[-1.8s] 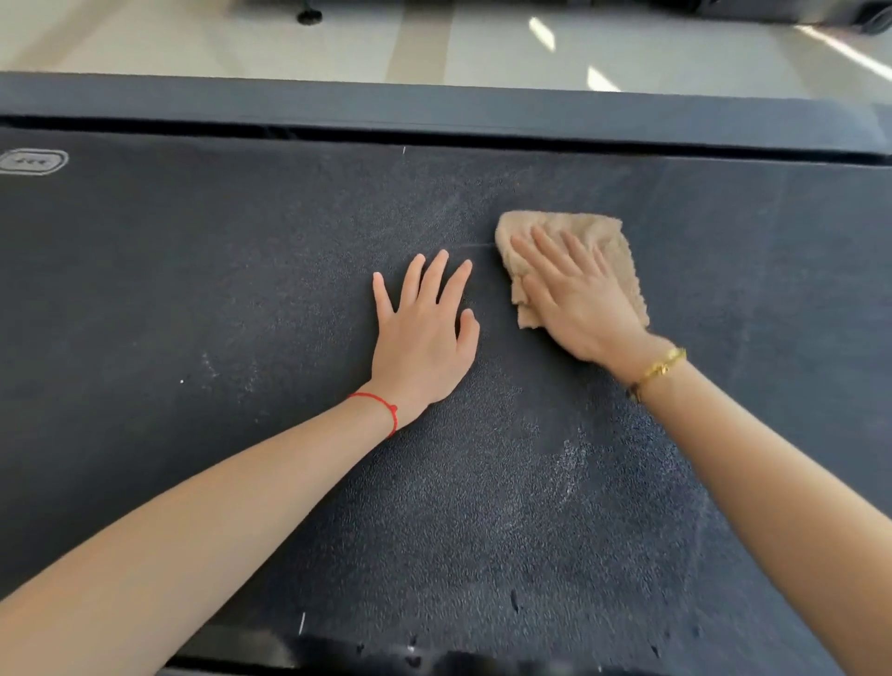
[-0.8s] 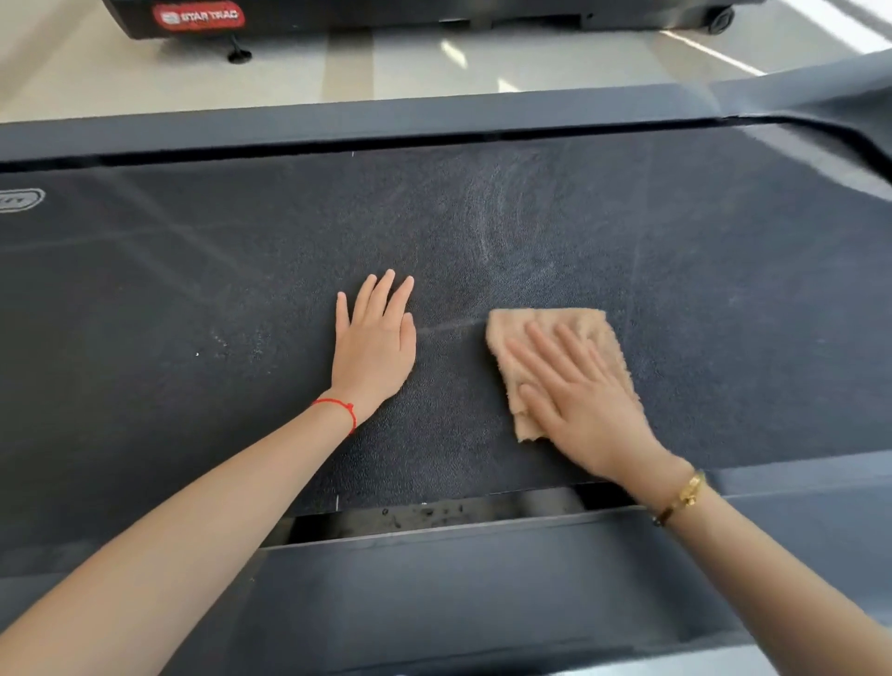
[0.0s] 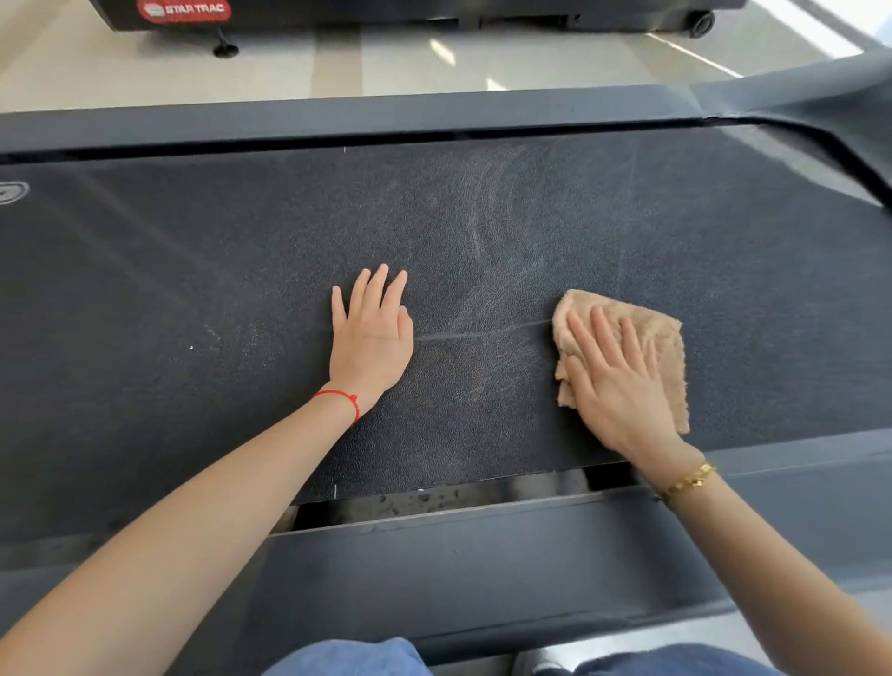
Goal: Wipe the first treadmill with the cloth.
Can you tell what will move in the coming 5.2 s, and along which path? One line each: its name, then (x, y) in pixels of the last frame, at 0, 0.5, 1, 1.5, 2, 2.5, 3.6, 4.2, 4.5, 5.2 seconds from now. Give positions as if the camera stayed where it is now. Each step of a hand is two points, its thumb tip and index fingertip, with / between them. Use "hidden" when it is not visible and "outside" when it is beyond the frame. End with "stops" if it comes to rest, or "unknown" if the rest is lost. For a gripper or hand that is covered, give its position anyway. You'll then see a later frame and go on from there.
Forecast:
beige cloth: (620, 358) (568, 361) (596, 361) (638, 224) (621, 177) (617, 208) (652, 377) (667, 365) (743, 367) (777, 252)
left hand: (397, 308)/(397, 271) (399, 310)/(397, 271) (483, 308)/(473, 266) (538, 274)/(523, 236) (543, 274)/(522, 238) (539, 277)/(521, 241) (536, 278)/(522, 242) (538, 278)/(524, 242) (563, 277)/(556, 238) (623, 251)/(608, 216)
right hand: (574, 359)/(573, 314) (539, 370)/(530, 325) (571, 378)/(552, 333) (605, 223)/(598, 197) (593, 176)/(587, 156) (595, 216)/(581, 191) (622, 404)/(595, 357) (631, 382)/(610, 337) (711, 377)/(697, 333) (745, 258)/(738, 226)

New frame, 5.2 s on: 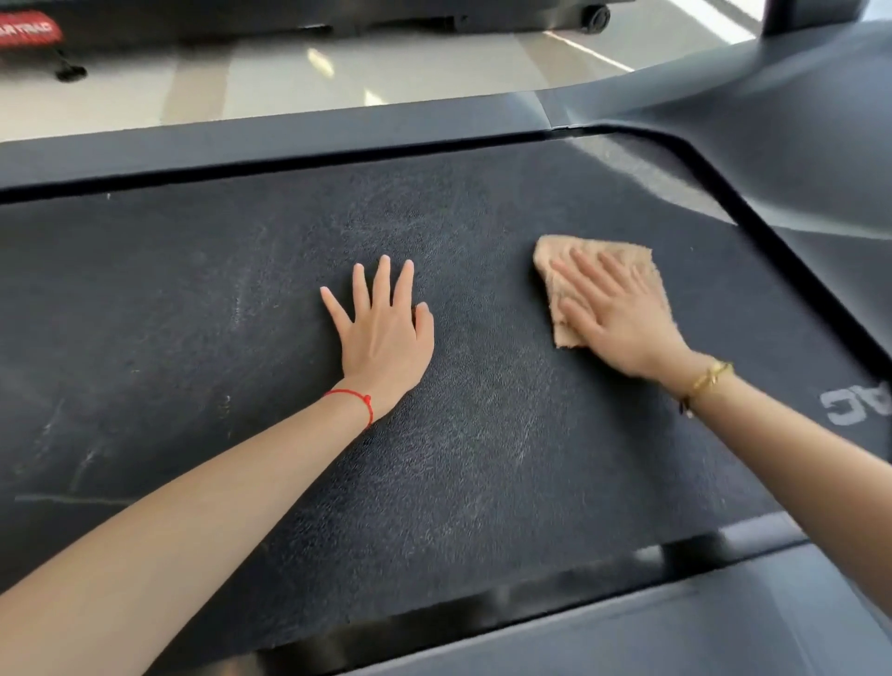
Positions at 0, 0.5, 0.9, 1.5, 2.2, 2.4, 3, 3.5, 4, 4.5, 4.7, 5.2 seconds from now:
beige cloth: (602, 291) (516, 250) (484, 189) (575, 256) (675, 391) (724, 441) (724, 267) (623, 160) (630, 217) (678, 316) (740, 281) (765, 371)
left hand: (419, 303)/(405, 259) (417, 304)/(404, 259) (416, 302)/(404, 258) (417, 305)/(405, 263) (486, 311)/(469, 269) (530, 308)/(516, 267) (545, 281)/(530, 242) (546, 280)/(528, 237) (545, 281)/(530, 238) (543, 283)/(528, 242) stops
right hand: (566, 301)/(561, 260) (494, 262)/(475, 229) (451, 197)/(441, 172) (539, 272)/(526, 235) (627, 408)/(609, 353) (678, 454)/(660, 395) (681, 266)/(678, 234) (589, 163)/(586, 140) (604, 225)/(591, 196) (653, 335)/(629, 293) (699, 288)/(691, 254) (727, 381)/(716, 331)

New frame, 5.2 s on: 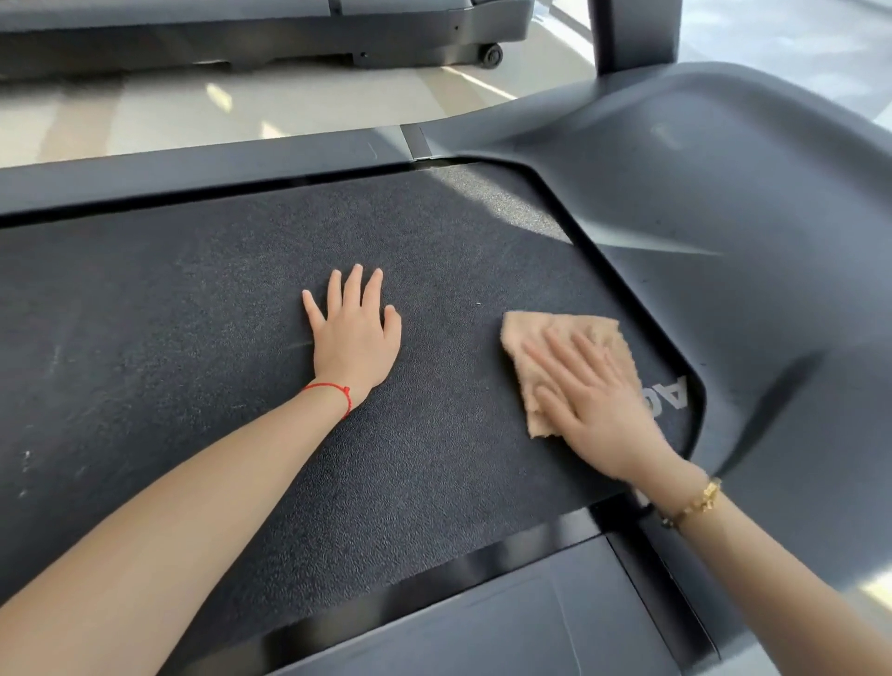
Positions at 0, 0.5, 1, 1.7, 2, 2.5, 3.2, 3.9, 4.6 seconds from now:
beige cloth: (573, 374) (553, 460) (589, 455) (517, 344) (536, 256) (472, 184) (494, 236) (513, 318) (534, 422)
right hand: (542, 386)/(534, 340) (521, 485)/(504, 427) (547, 474)/(532, 414) (487, 357)/(473, 315) (502, 258)/(501, 229) (437, 186)/(438, 167) (459, 244)/(457, 217) (476, 331)/(466, 291) (497, 448)/(480, 394)

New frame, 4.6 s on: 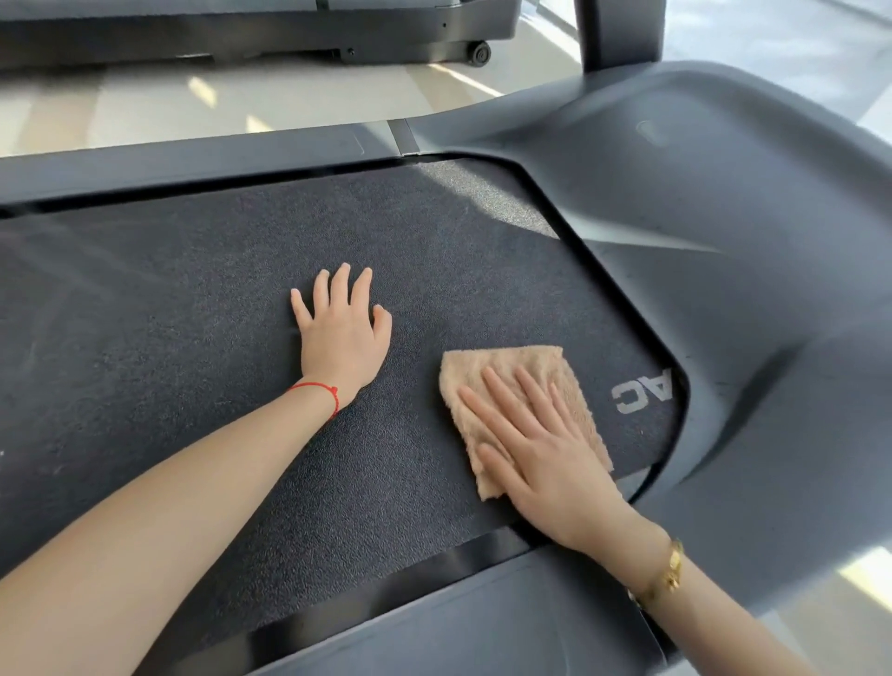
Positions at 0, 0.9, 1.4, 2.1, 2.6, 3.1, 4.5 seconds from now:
beige cloth: (521, 418) (609, 358) (553, 266) (460, 179) (451, 252) (424, 348) (301, 245)
left hand: (375, 307)/(362, 271) (375, 310)/(362, 273) (375, 310)/(363, 273) (374, 306)/(362, 270) (375, 309)/(362, 271) (335, 329)/(330, 286) (229, 334)/(215, 291)
right hand: (484, 444)/(468, 390) (565, 363)/(562, 323) (521, 269)/(519, 240) (423, 183)/(424, 163) (426, 264)/(410, 234) (394, 375)/(367, 333) (265, 259)/(248, 231)

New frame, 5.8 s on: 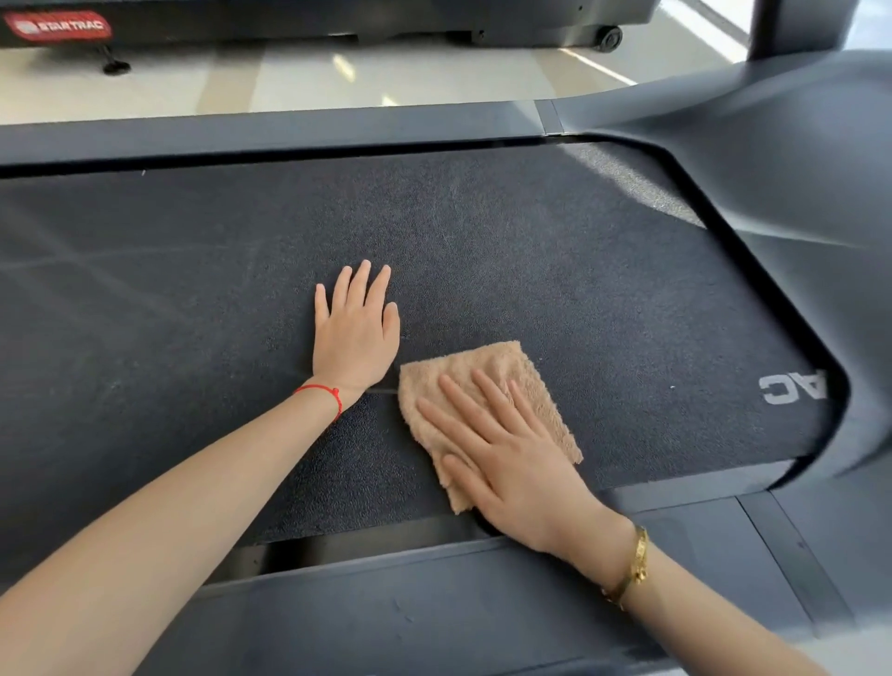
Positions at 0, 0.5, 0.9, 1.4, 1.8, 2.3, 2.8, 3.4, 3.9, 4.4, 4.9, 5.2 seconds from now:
beige cloth: (485, 421) (529, 426) (561, 379) (408, 360) (419, 268) (390, 336) (305, 434) (323, 445) (409, 323) (416, 201) (318, 233) (418, 270)
left hand: (388, 304)/(382, 266) (387, 305)/(380, 267) (383, 314)/(377, 275) (308, 342)/(300, 299) (289, 327)/(287, 286) (243, 326)/(239, 283) (241, 329)/(239, 286) (241, 331)/(237, 287) (245, 332)/(241, 289) (249, 316)/(243, 271) stops
right hand: (449, 455)/(426, 401) (485, 454)/(466, 398) (523, 396)/(511, 345) (375, 390)/(349, 349) (381, 280)/(372, 246) (365, 352)/(350, 311) (267, 475)/(247, 419) (284, 480)/(273, 420) (373, 339)/(374, 294) (377, 204)/(389, 181) (283, 245)/(275, 215) (379, 277)/(379, 243)

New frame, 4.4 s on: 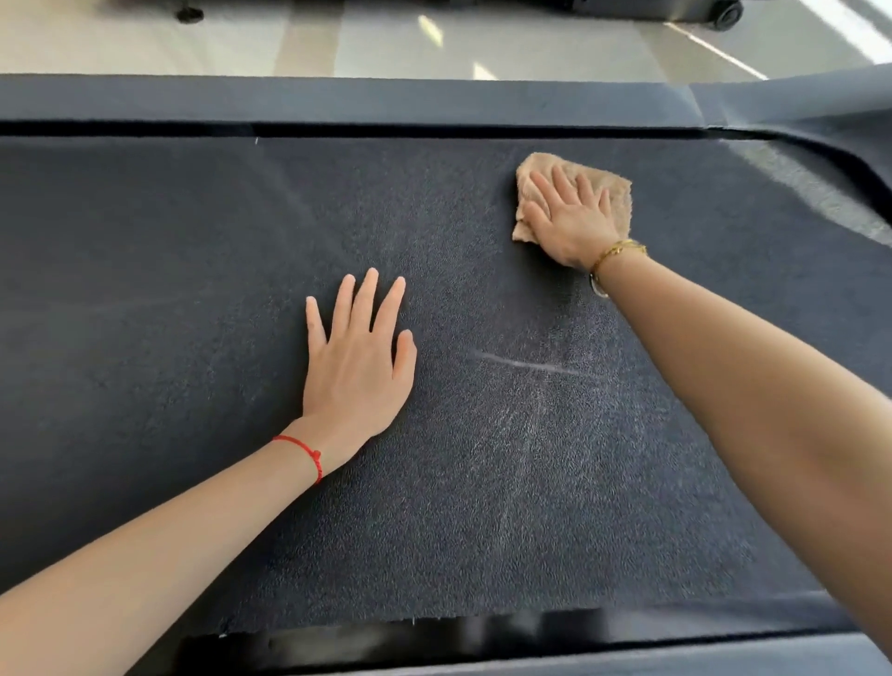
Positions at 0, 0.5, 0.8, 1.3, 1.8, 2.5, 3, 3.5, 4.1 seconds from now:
beige cloth: (573, 202) (468, 233) (595, 290) (570, 393) (454, 432) (368, 381) (334, 368) (284, 446) (207, 553)
left hand: (402, 329)/(392, 274) (402, 331)/(393, 278) (403, 331)/(395, 279) (377, 359)/(374, 305) (306, 404)/(299, 344) (218, 371)/(221, 313) (213, 367)/(215, 309) (210, 369)/(212, 311) (202, 373)/(210, 317)
right hand: (530, 202)/(537, 174) (430, 245)/(419, 207) (548, 295)/(544, 252) (535, 411)/(515, 353) (414, 469)/(383, 409) (326, 411)/(301, 358) (277, 388)/(267, 332) (221, 472)/(220, 401) (128, 594)/(146, 495)

